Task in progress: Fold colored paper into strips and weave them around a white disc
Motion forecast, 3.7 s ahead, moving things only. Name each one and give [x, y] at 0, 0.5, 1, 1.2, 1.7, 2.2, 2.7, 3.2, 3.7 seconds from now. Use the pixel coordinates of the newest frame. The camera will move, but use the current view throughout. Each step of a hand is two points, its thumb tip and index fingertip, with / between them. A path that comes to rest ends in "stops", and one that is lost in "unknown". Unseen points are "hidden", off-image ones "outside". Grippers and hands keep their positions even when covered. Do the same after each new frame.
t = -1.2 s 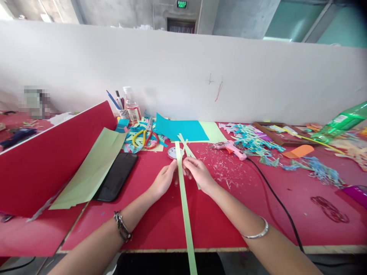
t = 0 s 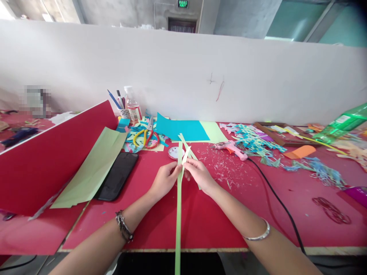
light green paper strip: [179, 202] [180, 202] [180, 203] [180, 203] [179, 200] [178, 195] [179, 191] [183, 185] [180, 182]

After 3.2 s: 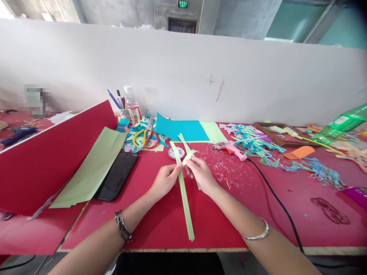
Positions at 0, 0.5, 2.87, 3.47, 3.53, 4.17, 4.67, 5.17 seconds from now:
light green paper strip: [182, 185] [180, 182] [173, 174] [178, 176] [178, 177] [176, 178] [177, 168] [177, 159]
left hand: [181, 163]/[183, 177] [179, 162]/[180, 176] [174, 158]/[175, 171] [179, 163]/[177, 176] [180, 163]/[177, 177] [181, 163]/[186, 179] stops

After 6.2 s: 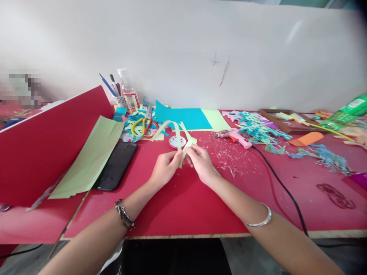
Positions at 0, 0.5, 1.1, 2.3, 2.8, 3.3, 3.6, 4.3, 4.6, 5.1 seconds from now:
light green paper strip: [176, 130] [173, 133] [177, 133] [166, 125] [177, 156] [98, 137] [97, 140] [86, 154] stops
blue paper sheet: [183, 118] [183, 118] [183, 118] [183, 118] [183, 118] [183, 118] [183, 118] [178, 109] [183, 59] [229, 99]
left hand: [182, 151]/[179, 166] [179, 148]/[181, 164] [179, 148]/[180, 165] [170, 144]/[174, 158] [185, 185]/[184, 200] [94, 181]/[100, 193] [81, 177]/[82, 192] [74, 182]/[69, 173] [126, 182]/[119, 160] [152, 198]/[123, 166]
right hand: [186, 148]/[189, 158] [184, 150]/[187, 161] [183, 152]/[186, 162] [198, 166]/[197, 166] [178, 148]/[176, 155] [105, 122]/[108, 127] [114, 131]/[117, 126] [168, 101]/[168, 107] [189, 50]/[186, 63] unknown

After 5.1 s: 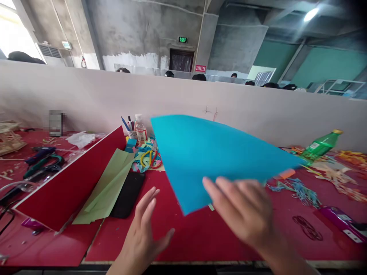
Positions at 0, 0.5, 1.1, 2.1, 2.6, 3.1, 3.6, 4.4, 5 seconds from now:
narrow light green paper strip: [190, 181] [190, 181] [190, 181] [191, 182] [190, 170] stops
bunch of light green paper strips: [195, 187] [195, 187] [195, 187] [197, 189] [185, 171] stops
blue paper sheet: [212, 160] [203, 243] [175, 265] [174, 262] [181, 258] [194, 256] [203, 220] [192, 219] [189, 210]
left hand: [165, 224]/[156, 201] outside [143, 274]/[147, 270] [135, 272]/[143, 274] outside outside/[168, 270] [157, 247]/[172, 233] [156, 231]/[159, 235] [162, 211]/[163, 194]
right hand: [217, 194]/[204, 185] outside [209, 202]/[203, 191] [192, 178]/[189, 173] [219, 272]/[202, 230] outside unknown

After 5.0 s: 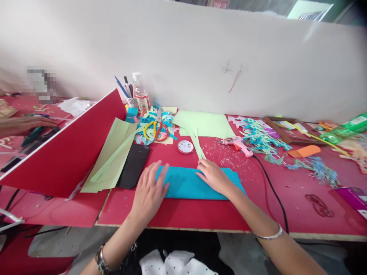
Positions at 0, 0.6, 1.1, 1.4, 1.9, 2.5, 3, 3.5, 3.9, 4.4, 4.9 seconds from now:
blue paper sheet: [196, 184] [199, 183] [200, 180] [206, 187] [204, 188] [207, 192] [206, 187] [206, 191] [207, 196] [209, 197] [212, 204]
left hand: [168, 184]/[169, 168] [184, 201]/[186, 181] [166, 173]/[161, 165] [172, 171]/[163, 183] [173, 170]/[168, 185] [171, 169]/[168, 179] [170, 170]/[169, 177] [165, 168]/[166, 174] [169, 170]/[170, 171] [172, 168]/[173, 173] [172, 169]/[173, 174]
right hand: [197, 172]/[198, 172] [190, 170]/[190, 168] [200, 166]/[197, 168] [196, 169]/[197, 169] [191, 166]/[193, 175] [192, 168]/[193, 174] [198, 168]/[195, 173] [200, 171]/[198, 176] [190, 172]/[189, 178] [194, 169]/[194, 178] [195, 170]/[195, 178]

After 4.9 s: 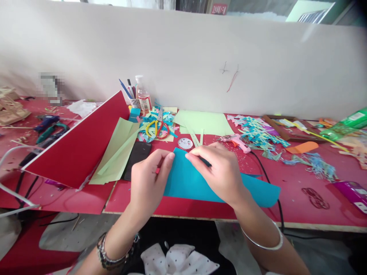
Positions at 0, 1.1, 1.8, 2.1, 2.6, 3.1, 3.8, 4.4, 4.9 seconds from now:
blue paper sheet: [205, 185] [210, 189] [195, 200] [192, 197] [191, 188] [192, 188] [192, 189] [193, 188] [196, 187]
left hand: [171, 156]/[172, 163] [177, 170]/[176, 174] [187, 183]/[181, 186] [181, 180]/[178, 182] [183, 172]/[181, 171] [187, 201]/[195, 186] [152, 198]/[162, 185] [183, 202]/[190, 185] [182, 203]/[190, 184]
right hand: [189, 156]/[191, 165] [190, 171]/[196, 177] [198, 183]/[201, 188] [198, 177]/[201, 181] [201, 171]/[205, 174] [201, 171]/[205, 174] [201, 171]/[205, 175] [201, 170]/[205, 173] [196, 229]/[188, 205]

